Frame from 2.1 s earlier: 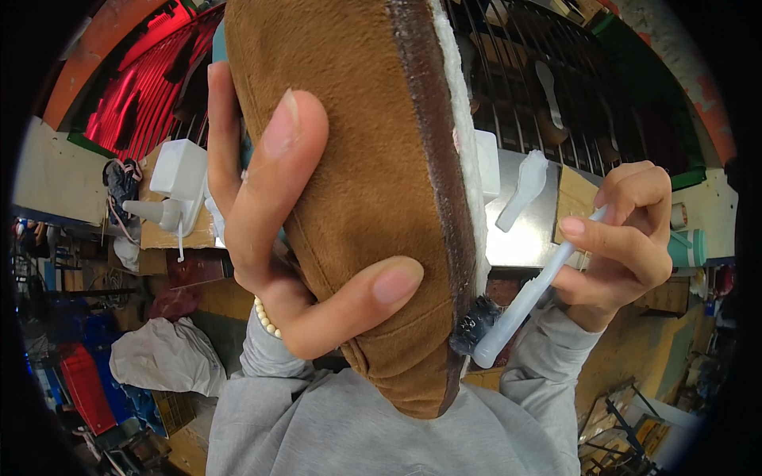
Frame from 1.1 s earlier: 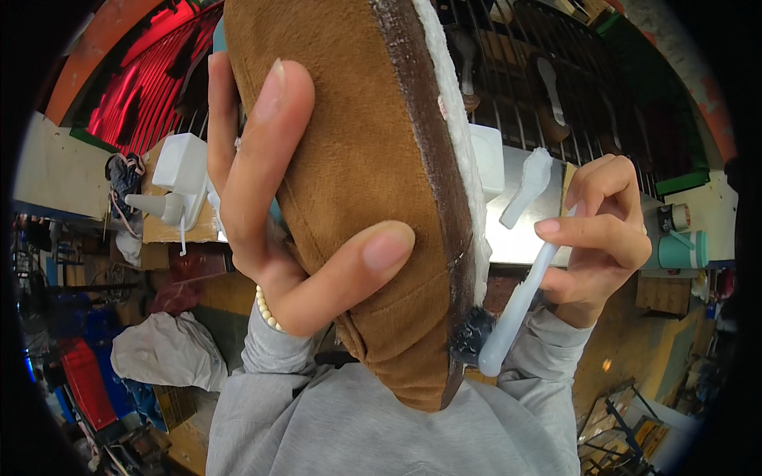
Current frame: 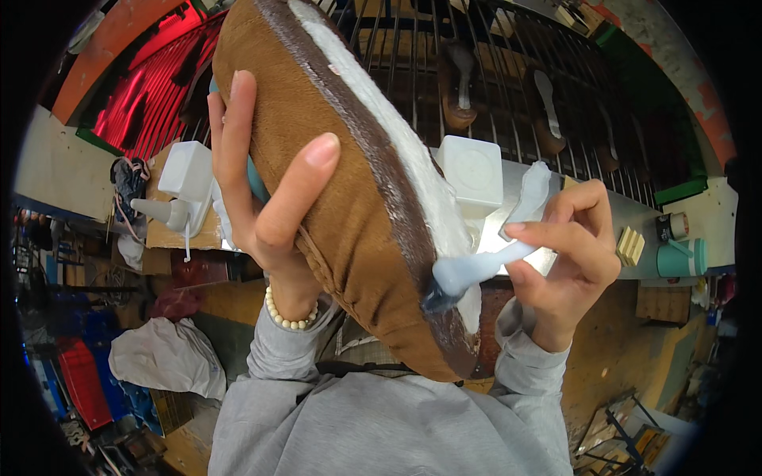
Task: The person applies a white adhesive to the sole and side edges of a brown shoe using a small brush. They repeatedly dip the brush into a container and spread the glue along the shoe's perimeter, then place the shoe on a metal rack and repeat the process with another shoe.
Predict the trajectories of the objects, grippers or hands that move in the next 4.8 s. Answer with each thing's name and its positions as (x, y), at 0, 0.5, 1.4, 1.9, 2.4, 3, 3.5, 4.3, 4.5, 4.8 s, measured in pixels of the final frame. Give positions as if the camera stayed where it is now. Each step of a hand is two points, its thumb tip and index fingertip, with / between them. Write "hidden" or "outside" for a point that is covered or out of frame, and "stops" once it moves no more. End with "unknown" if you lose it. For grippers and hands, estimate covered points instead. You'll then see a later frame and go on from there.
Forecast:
brown suede shoe: (355, 196) (365, 205) (374, 225) (383, 257) (364, 288) (339, 270) (319, 131) (333, 59) stops
brown suede shoe: (458, 86) (458, 86) (458, 86) (458, 86) (458, 86) (458, 86) (458, 86) (458, 86) (442, 28) (450, 15)
small white glue brush: (488, 263) (506, 294) (505, 298) (477, 286) (425, 273) (444, 271) (559, 194) (570, 200) (576, 209) (582, 226)
left hand: (374, 171)/(318, 138) (382, 175)/(341, 135) (355, 164)/(316, 114) (393, 226)/(373, 160) (415, 328)/(415, 238) (334, 289)/(376, 215) (297, 151)/(330, 140) (382, 73)/(358, 72) (468, 117)/(438, 75) (438, 95)/(436, 81)
right hand: (486, 272)/(513, 224) (490, 292)/(515, 238) (487, 299)/(511, 245) (461, 281)/(479, 226) (426, 265)/(423, 209) (456, 265)/(451, 238) (545, 201)/(550, 195) (572, 204)/(558, 206) (580, 215)/(560, 214) (584, 235)/(565, 237)

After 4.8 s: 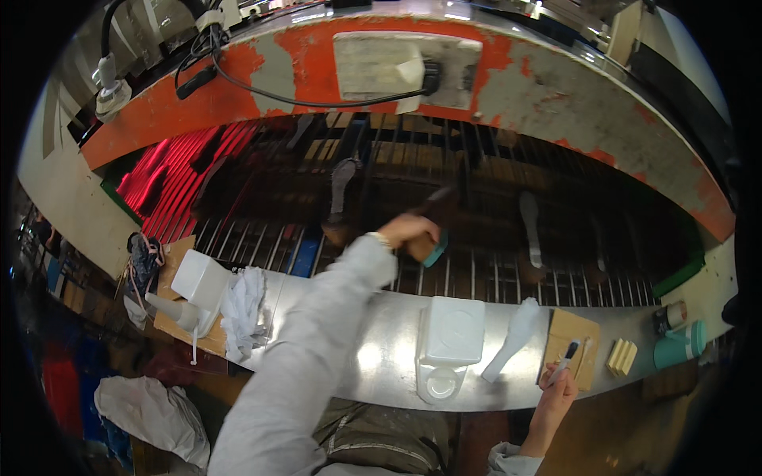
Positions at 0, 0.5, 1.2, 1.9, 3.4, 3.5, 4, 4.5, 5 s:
brown suede shoe: (430, 224) (329, 329) (265, 386) (344, 386) (241, 398) (227, 397) (315, 381) (354, 388) (377, 405)
small white glue brush: (563, 362) (504, 377) (465, 388) (450, 403) (467, 385) (465, 389) (454, 424) (419, 411) (466, 347)
left hand: (435, 238)/(435, 219) (283, 293)/(348, 282) (222, 346)/(295, 329) (280, 399)/(337, 357) (172, 396)/(254, 313) (165, 402)/(240, 306) (303, 432)/(315, 346) outside/(361, 374) outside/(384, 412)
right hand: (564, 371)/(546, 372) (512, 388)/(509, 383) (471, 395)/(481, 387) (463, 404)/(477, 386) (473, 394)/(481, 387) (475, 397)/(483, 392) (458, 427)/(479, 404) (421, 417)/(451, 394) (479, 378)/(509, 355)

